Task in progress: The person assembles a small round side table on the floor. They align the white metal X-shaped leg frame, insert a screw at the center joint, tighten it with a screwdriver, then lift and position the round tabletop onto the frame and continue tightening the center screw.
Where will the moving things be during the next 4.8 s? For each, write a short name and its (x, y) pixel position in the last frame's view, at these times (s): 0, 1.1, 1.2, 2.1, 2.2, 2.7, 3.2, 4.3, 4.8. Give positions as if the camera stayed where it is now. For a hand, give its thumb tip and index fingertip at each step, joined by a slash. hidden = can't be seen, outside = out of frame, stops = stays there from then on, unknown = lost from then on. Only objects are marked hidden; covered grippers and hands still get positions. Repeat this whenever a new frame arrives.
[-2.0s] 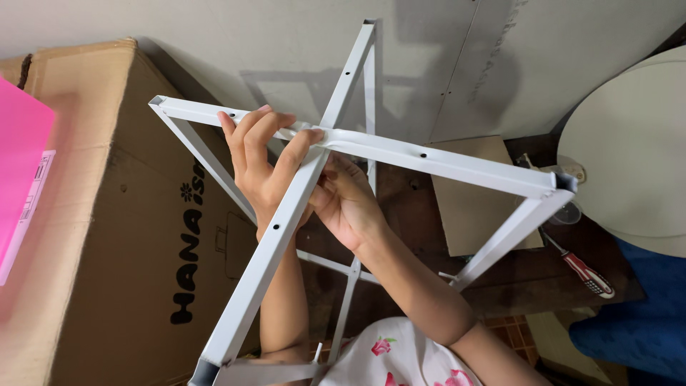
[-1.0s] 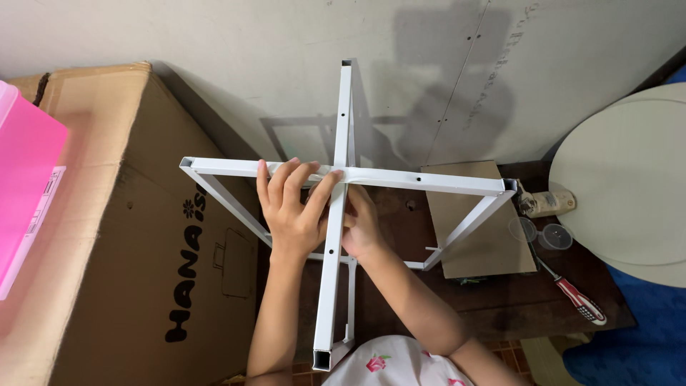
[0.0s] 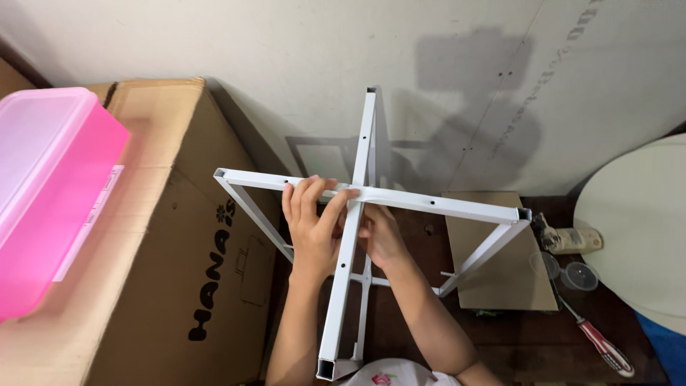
left hand: (371, 220)/(352, 190) (372, 228)/(346, 191) (373, 228)/(346, 190) (371, 226)/(346, 190) (371, 223)/(346, 190) (364, 219)/(346, 189) (366, 224)/(343, 190) (351, 215)/(336, 187) (353, 217)/(337, 186)
right hand: (362, 194)/(348, 198) (359, 204)/(346, 208) (375, 203)/(349, 208) (382, 207)/(349, 207) (383, 204)/(353, 200) (394, 207)/(363, 197) (394, 204)/(359, 199) (365, 209)/(348, 208) (361, 213)/(342, 200)

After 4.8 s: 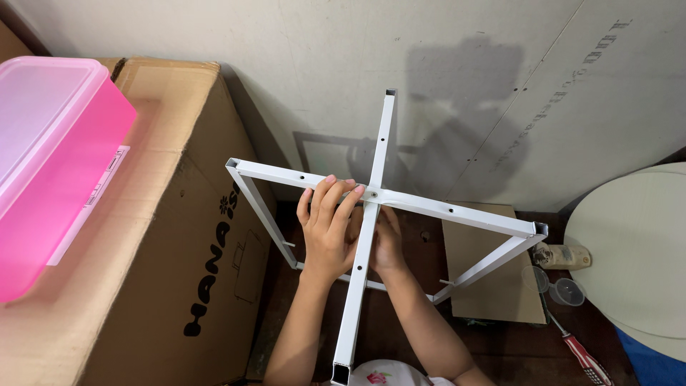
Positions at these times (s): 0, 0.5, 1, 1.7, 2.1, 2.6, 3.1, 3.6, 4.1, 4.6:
white metal X-shaped leg frame: (372, 204) (372, 205) (371, 204) (372, 202) (373, 202) (370, 202) (336, 186) (330, 195) (343, 205) (346, 200)
stars-and-stripes screwdriver: (576, 346) (576, 346) (576, 346) (576, 346) (576, 346) (576, 346) (576, 346) (566, 341) outside (478, 136)
left hand: (372, 217)/(359, 185) (373, 217)/(359, 187) (371, 216)/(358, 186) (375, 217)/(360, 184) (376, 218)/(359, 184) (363, 203)/(357, 181) (348, 195)/(334, 191) (339, 194)/(340, 194) (351, 200)/(354, 200) (350, 201)/(353, 195)
right hand: (375, 214)/(357, 199) (380, 199)/(367, 217) (379, 205)/(362, 202) (381, 198)/(373, 217) (379, 202)/(362, 206) (383, 262)/(365, 259) (519, 345)/(519, 334) (552, 354)/(563, 343) outside (465, 125)/(523, 64)

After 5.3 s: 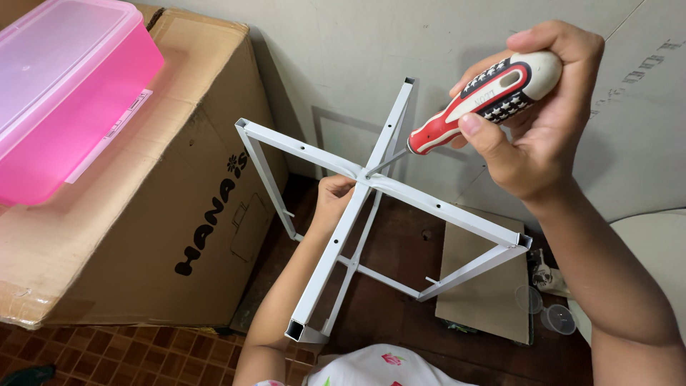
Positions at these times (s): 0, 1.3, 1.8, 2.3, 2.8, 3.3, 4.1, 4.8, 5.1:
stars-and-stripes screwdriver: (461, 115) (393, 84) (379, 92) (376, 90) (378, 98) (395, 98) (404, 106) (388, 122) (395, 105)
left hand: (363, 186)/(368, 183) (365, 187)/(368, 184) (366, 187)/(369, 185) (368, 189)/(372, 186) (366, 187)/(369, 184) (365, 186)/(370, 184) (373, 191)/(373, 185) (378, 198)/(369, 187) (378, 197)/(369, 186)
right hand: (466, 112)/(523, 59) (382, 45)/(435, 44) (373, 49)/(387, 45) (367, 42)/(360, 34) (369, 85)/(348, 45) (397, 106)/(412, 53) (415, 110)/(424, 80) (420, 82)/(410, 90) (439, 87)/(456, 81)

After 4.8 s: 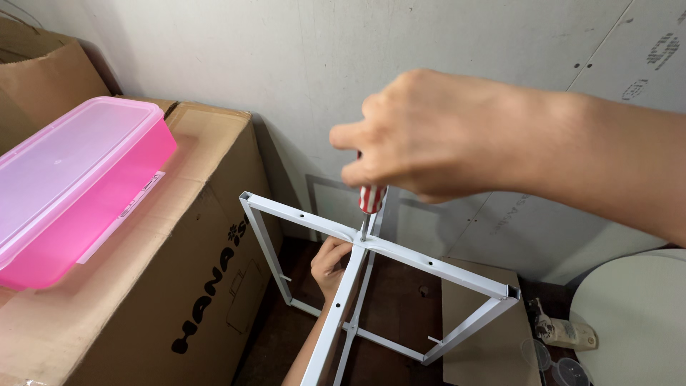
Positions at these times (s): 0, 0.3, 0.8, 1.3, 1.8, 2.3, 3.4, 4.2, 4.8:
stars-and-stripes screwdriver: (371, 195) (374, 182) (363, 190) (367, 169) (374, 160) (384, 167) (565, 185) outside outside
left hand: (372, 250)/(362, 240) (371, 249)/(362, 239) (371, 249)/(363, 242) (367, 247)/(360, 238) (369, 250)/(361, 239) (369, 249)/(362, 239) (361, 245)/(362, 244) (377, 243)/(378, 224) outside/(303, 368)
right hand: (394, 156)/(387, 163) (408, 160)/(420, 155) (375, 209)/(356, 189) (347, 162)/(345, 148) (386, 142)/(359, 73) (395, 167)/(385, 128) (660, 234)/(671, 187) outside outside/(466, 384)

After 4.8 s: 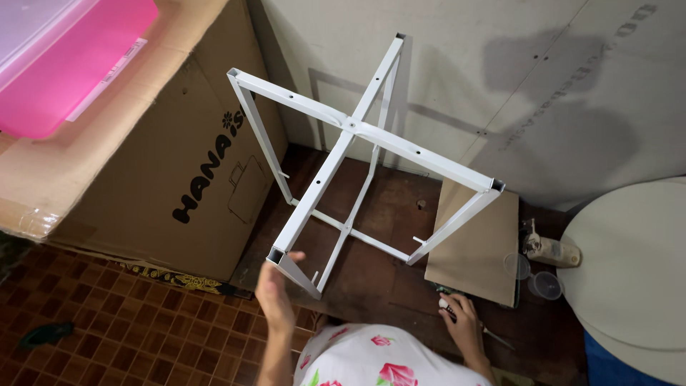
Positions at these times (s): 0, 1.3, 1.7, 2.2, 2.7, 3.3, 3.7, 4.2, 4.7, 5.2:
white metal X-shaped leg frame: (348, 135) (354, 119) (351, 131) (355, 135) (342, 122) (341, 121) (359, 122) (364, 125) stops
left hand: (268, 279)/(284, 249) (282, 276)/(293, 273) (265, 274)/(276, 275) (267, 265)/(278, 266) (260, 240)/(273, 240) (249, 233)/(266, 234) (283, 256)/(297, 252) (289, 266)/(261, 253) (327, 281)/(282, 284) (328, 275)/(287, 268)
right hand: (440, 311)/(442, 295) (453, 239)/(448, 252) (436, 256)/(433, 264) (426, 254)/(428, 267) (412, 244)/(411, 252) (405, 260)/(396, 259) (436, 235)/(423, 227) (506, 269)/(500, 248) outside (677, 307)/outside

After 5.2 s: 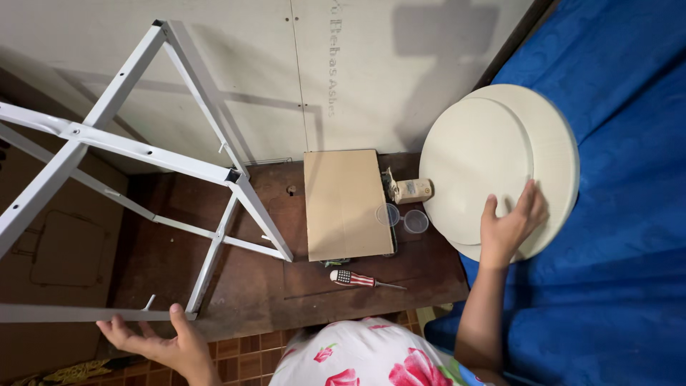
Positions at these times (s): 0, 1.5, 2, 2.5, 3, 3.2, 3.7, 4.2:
smaller round cream tabletop: (477, 172) (512, 161) (434, 244) (315, 231) (250, 206) (238, 194) (248, 179) (250, 166)
left hand: (176, 305)/(113, 320) (191, 319)/(140, 318) (269, 323)/(283, 283) (234, 310)/(208, 303) (218, 311)/(209, 308) (221, 299)/(221, 286) (209, 277)/(235, 265) (174, 279)/(192, 261)
right hand: (492, 198)/(532, 179) (547, 220)/(585, 214) (483, 254)/(501, 240) (350, 284)/(357, 268) (242, 258)/(257, 238) (213, 247)/(229, 223) (206, 238)/(226, 212) (230, 224)/(251, 195)

